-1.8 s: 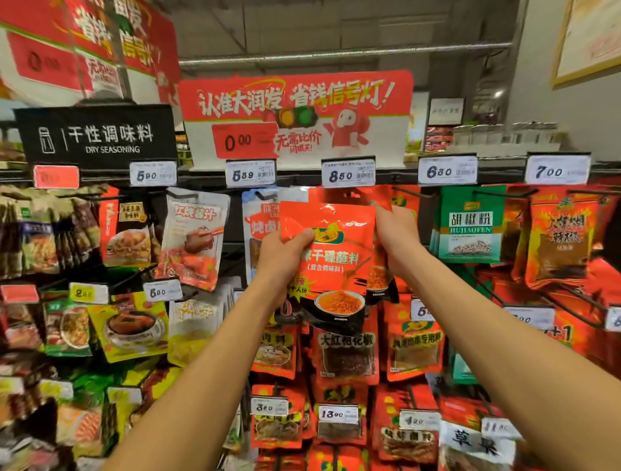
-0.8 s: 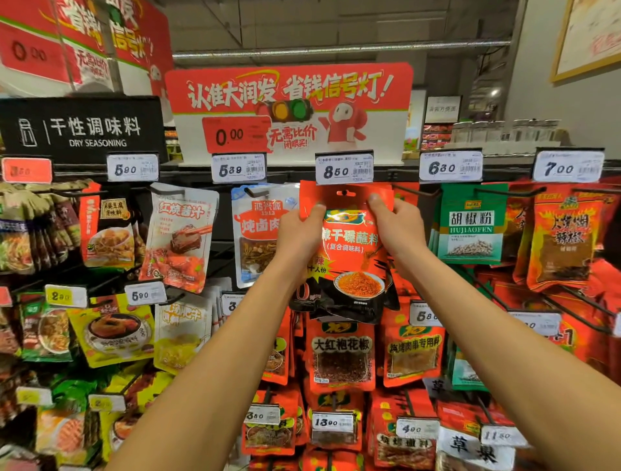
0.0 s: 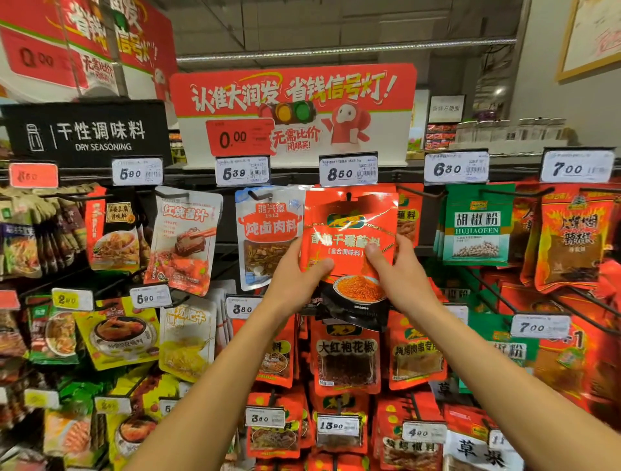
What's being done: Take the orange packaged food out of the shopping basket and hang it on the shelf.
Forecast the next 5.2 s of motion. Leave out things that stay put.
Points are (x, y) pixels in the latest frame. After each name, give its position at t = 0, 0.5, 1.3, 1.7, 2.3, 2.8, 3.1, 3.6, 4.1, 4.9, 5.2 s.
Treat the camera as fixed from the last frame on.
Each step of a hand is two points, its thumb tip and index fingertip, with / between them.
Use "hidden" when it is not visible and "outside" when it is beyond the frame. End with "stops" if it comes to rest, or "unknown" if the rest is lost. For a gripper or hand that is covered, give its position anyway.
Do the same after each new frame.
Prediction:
orange and black chili dip packet: (350, 253) (346, 238) (349, 242) (348, 242) (355, 244) stops
left hand: (333, 259)/(323, 238) (329, 233)/(317, 215) (341, 277)/(325, 248) (340, 280)/(319, 249) (326, 292)/(336, 296) outside outside outside outside outside outside
right hand: (368, 243)/(384, 235) (361, 225)/(379, 220) (363, 264)/(377, 231) (366, 264)/(371, 254) (440, 308)/(442, 318) outside outside outside outside outside outside

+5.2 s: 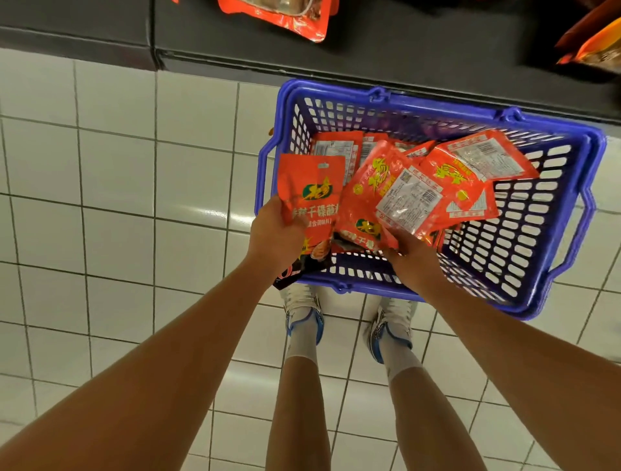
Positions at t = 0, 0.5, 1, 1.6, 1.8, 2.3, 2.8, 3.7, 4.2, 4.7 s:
orange and black chili dip packet: (309, 216) (323, 228) hidden hidden hidden hidden hidden hidden hidden hidden
orange and black chili dip packet: (367, 225) (463, 183) hidden hidden hidden hidden hidden hidden hidden hidden
left hand: (305, 213)/(301, 202) (316, 232)/(318, 200) unknown
right hand: (384, 247)/(384, 231) (467, 191)/(464, 180) unknown

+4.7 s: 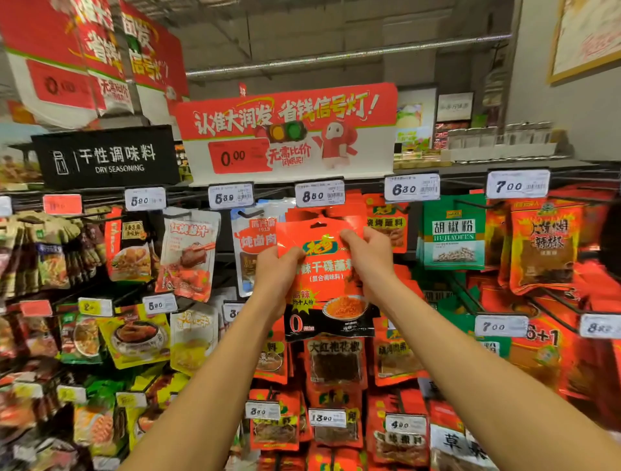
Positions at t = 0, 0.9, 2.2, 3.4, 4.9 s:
orange and black chili dip packet: (325, 277) (327, 262) (321, 256) (323, 259) (323, 252)
left hand: (302, 251)/(301, 253) (310, 212)/(309, 225) (309, 298)/(304, 260) (313, 264)/(295, 239) (305, 227)/(291, 228)
right hand: (341, 232)/(340, 243) (342, 210)/(348, 230) (325, 294)/(332, 254) (331, 258)/(354, 239) (332, 224)/(361, 217)

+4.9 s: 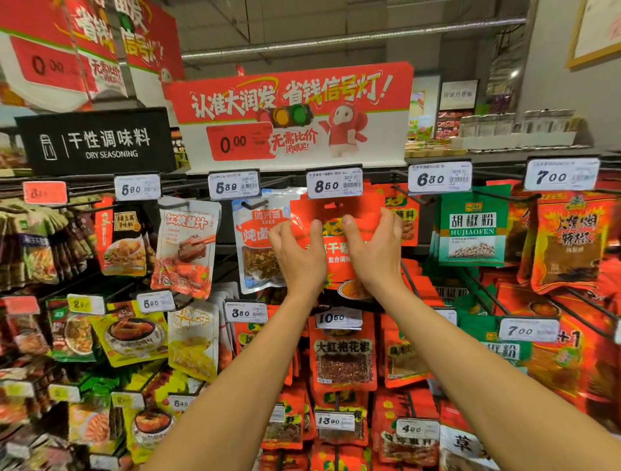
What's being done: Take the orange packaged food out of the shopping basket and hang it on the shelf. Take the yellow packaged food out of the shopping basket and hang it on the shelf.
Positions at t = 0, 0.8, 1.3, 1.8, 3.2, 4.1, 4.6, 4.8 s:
left hand: (316, 220)/(299, 221) (339, 283)/(313, 233) (328, 296)/(317, 250) (327, 292)/(318, 258) (305, 221)/(298, 231) (394, 461)/outside outside outside
right hand: (346, 218)/(376, 210) (342, 266)/(381, 225) (349, 281)/(366, 232) (349, 295)/(360, 234) (372, 221)/(376, 243) outside outside outside

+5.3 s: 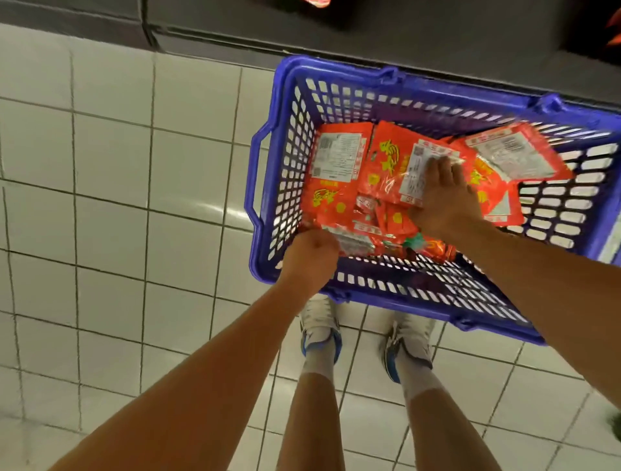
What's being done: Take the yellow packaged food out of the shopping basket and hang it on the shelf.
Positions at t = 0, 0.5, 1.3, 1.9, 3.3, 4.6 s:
orange barbecue dip packet with yellow label: (412, 167) (393, 207) (354, 211) hidden hidden hidden
orange barbecue dip packet with yellow label: (506, 157) (506, 157) (458, 180) hidden hidden hidden
left hand: (330, 247)/(335, 253) (374, 234)/(368, 211) (340, 225)/(346, 203) unknown
right hand: (404, 211)/(435, 160) (397, 235)/(396, 235) (481, 206)/(477, 215) unknown

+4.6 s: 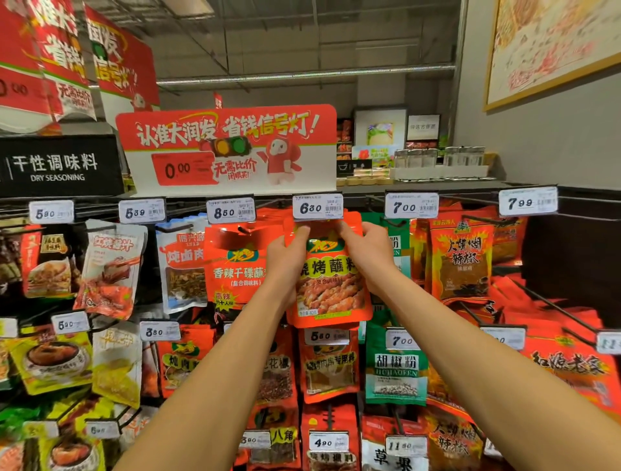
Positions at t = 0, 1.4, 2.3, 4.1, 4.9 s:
left hand: (307, 230)/(310, 234) (317, 285)/(289, 255) (306, 286)/(315, 287) outside outside
right hand: (338, 218)/(341, 240) (343, 269)/(344, 276) (383, 284)/(379, 291) outside outside

